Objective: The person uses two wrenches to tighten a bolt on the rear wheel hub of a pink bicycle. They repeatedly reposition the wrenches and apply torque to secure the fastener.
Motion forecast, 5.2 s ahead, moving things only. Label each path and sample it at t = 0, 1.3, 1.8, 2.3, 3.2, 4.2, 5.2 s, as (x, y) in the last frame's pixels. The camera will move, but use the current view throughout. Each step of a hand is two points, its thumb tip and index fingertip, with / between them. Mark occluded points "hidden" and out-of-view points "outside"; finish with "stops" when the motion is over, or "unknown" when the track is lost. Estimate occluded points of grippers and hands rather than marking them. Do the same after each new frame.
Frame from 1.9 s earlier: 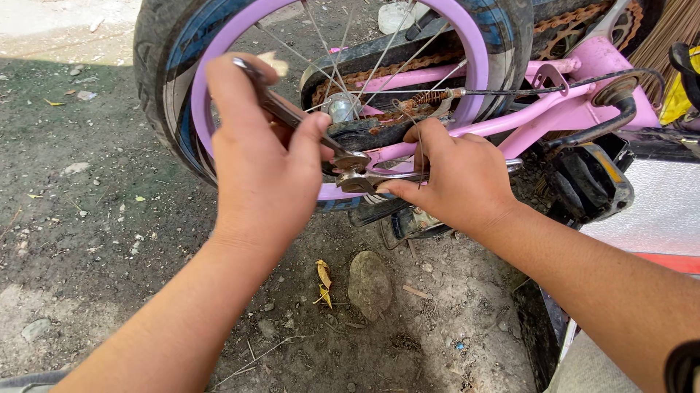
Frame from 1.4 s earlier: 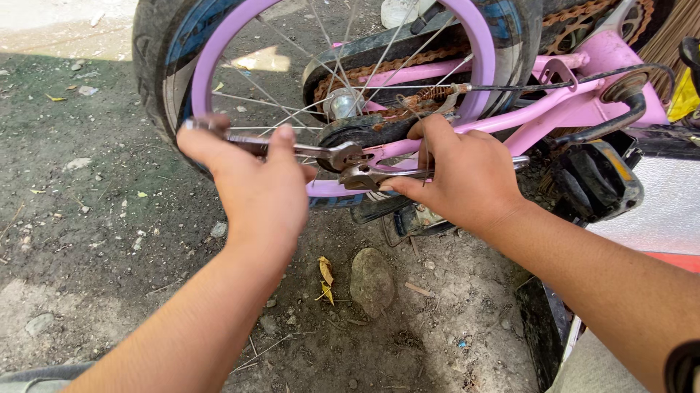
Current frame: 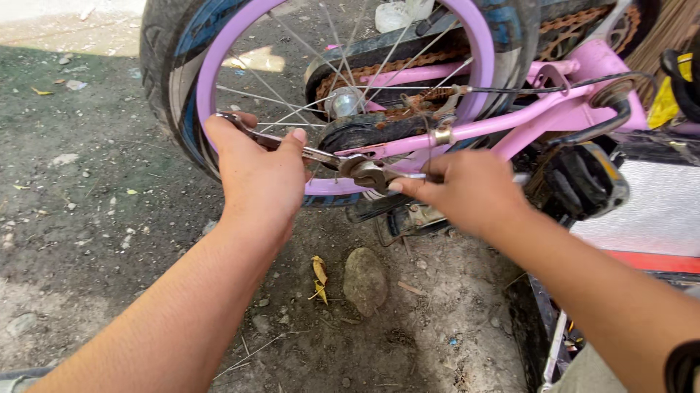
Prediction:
silver combination wrench: (287, 146) (291, 144) (285, 143) (285, 148) (285, 156) (289, 128) (291, 130)
silver adjustable wrench: (435, 178) (410, 203) (447, 155) (411, 202) (411, 195) (437, 182) (410, 191)
left hand: (299, 134)/(253, 120) (305, 127)/(254, 110) (303, 130)/(256, 114) (302, 139)/(257, 124) (300, 140)/(256, 133) (304, 119)/(255, 92) (313, 120)/(265, 98)
right hand: (402, 193)/(438, 193) (375, 203)/(407, 218) (403, 186)/(447, 172) (379, 203)/(403, 222) (375, 201)/(397, 214) (402, 189)/(425, 181) (387, 197)/(393, 195)

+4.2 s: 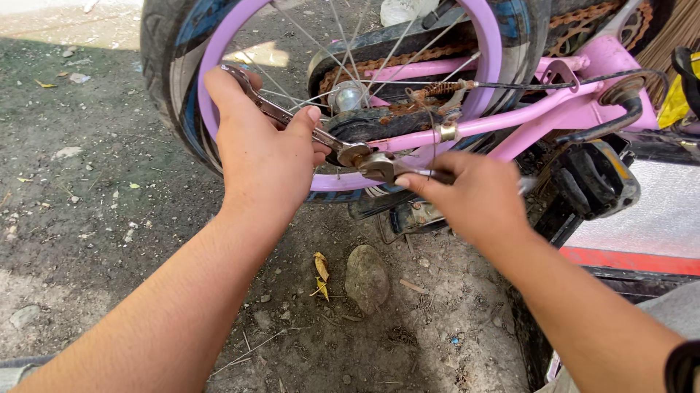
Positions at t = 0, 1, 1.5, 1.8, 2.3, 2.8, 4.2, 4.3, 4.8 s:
silver combination wrench: (293, 120) (295, 122) (295, 121) (296, 128) (288, 124) (299, 120) (286, 129) (300, 163) (289, 118)
silver adjustable wrench: (442, 177) (415, 186) (435, 158) (399, 194) (444, 158) (397, 191) (424, 173) (422, 169) (435, 169)
left hand: (308, 111)/(259, 83) (317, 112)/(268, 89) (318, 116)/(269, 90) (316, 120)/(267, 98) (311, 116)/(262, 92) (318, 112)/(267, 84) (304, 121)/(243, 94) (295, 159)/(263, 166) (307, 107)/(253, 77)
right hand: (407, 184)/(430, 176) (391, 192)/(397, 190) (403, 172)/(419, 169) (374, 195)/(372, 206) (409, 175)/(425, 166) (372, 192)/(374, 199) (392, 175)/(402, 169) (391, 174)/(400, 170) (400, 177)/(403, 167)

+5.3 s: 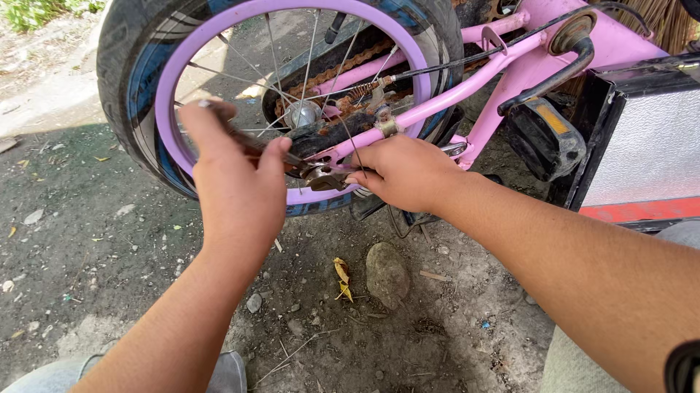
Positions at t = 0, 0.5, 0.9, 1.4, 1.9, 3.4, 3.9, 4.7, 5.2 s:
silver combination wrench: (262, 148) (261, 193) (270, 149) (278, 194) (246, 149) (276, 194) (232, 142) (213, 147) (234, 156)
silver adjustable wrench: (387, 166) (377, 164) (379, 165) (379, 164) (378, 164) (375, 167) stops
left hand: (275, 144)/(222, 123) (236, 194)/(241, 199) (278, 134)/(231, 112) (264, 183)/(269, 183) (261, 134)/(204, 104) (260, 176)/(266, 182) (247, 130)/(192, 104) (223, 134)/(173, 113) (249, 149)/(203, 134)

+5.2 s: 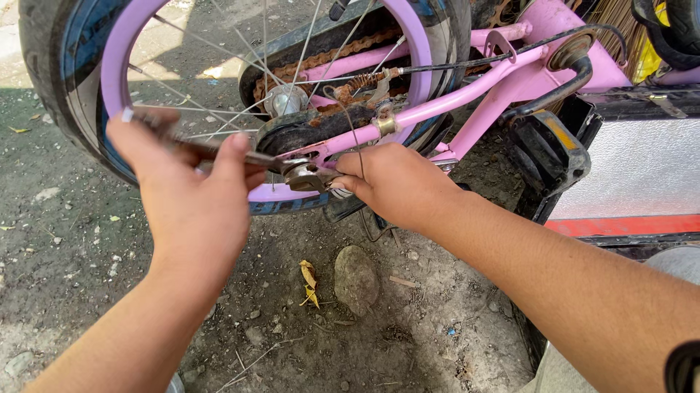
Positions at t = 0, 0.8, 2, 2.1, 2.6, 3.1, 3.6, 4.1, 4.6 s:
silver combination wrench: (214, 152) (220, 136) (231, 143) (230, 152) (207, 153) (229, 140) (198, 151) (240, 124) (225, 132)
silver adjustable wrench: (372, 174) (375, 172) (375, 171) (376, 172) (375, 173) (376, 171) (376, 167) (387, 157) (376, 164)
left hand: (232, 144)/(177, 123) (239, 126)/(174, 93) (257, 140)/(195, 102) (248, 139)/(181, 107) (217, 147)/(162, 129) (249, 134)/(175, 94) (200, 137)/(148, 130) (262, 125)/(192, 76) (254, 130)/(181, 82)

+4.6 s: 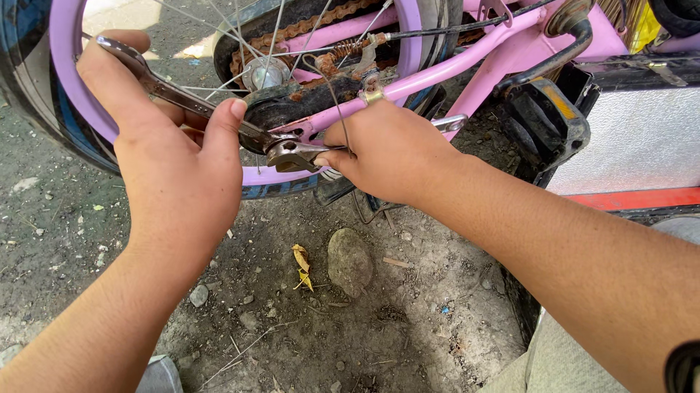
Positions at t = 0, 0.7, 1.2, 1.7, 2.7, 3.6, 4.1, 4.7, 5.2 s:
silver combination wrench: (201, 108) (183, 100) (253, 179) (206, 104) (228, 110) (235, 97) (228, 165) (226, 120) (233, 152)
silver adjustable wrench: (366, 143) (379, 131) (370, 150) (371, 148) (371, 148) (371, 146) (370, 150) (371, 155) (371, 142)
left hand: (233, 107)/(146, 51) (207, 89)/(106, 35) (242, 163)/(247, 172) (226, 95)/(143, 37) (242, 107)/(174, 56) (257, 105)/(186, 30) (225, 157)/(203, 158) (245, 116)/(171, 60) (228, 148)/(232, 157)

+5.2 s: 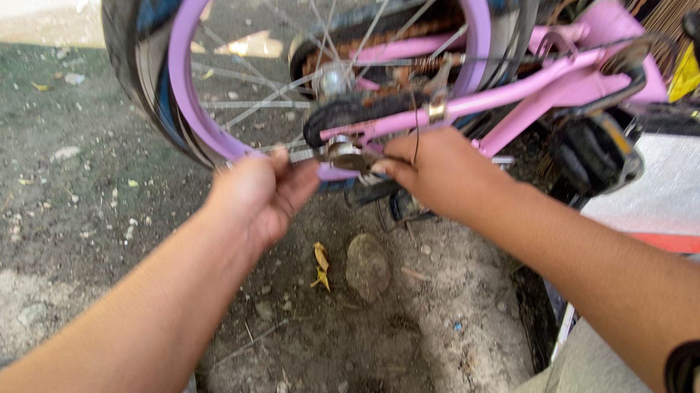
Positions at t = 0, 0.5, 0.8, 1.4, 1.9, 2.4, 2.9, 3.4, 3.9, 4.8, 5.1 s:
silver combination wrench: (287, 157) (327, 121) (263, 140) (246, 74) (303, 111) (286, 112) (249, 138) (286, 128) (256, 136) (268, 161) (283, 118)
silver adjustable wrench: (418, 163) (419, 182) (416, 173) (417, 173) (416, 173) (418, 170) (421, 166) (424, 159) (419, 164) stops
left hand: (285, 154)/(283, 162) (340, 128)/(306, 60) (278, 135)/(220, 108) (252, 84)/(169, 21) (321, 108)/(269, 50) (298, 103)/(243, 46) (246, 126)/(204, 114) (294, 122)/(231, 66) (255, 121)/(205, 103) (274, 155)/(234, 155) (301, 115)/(232, 56)

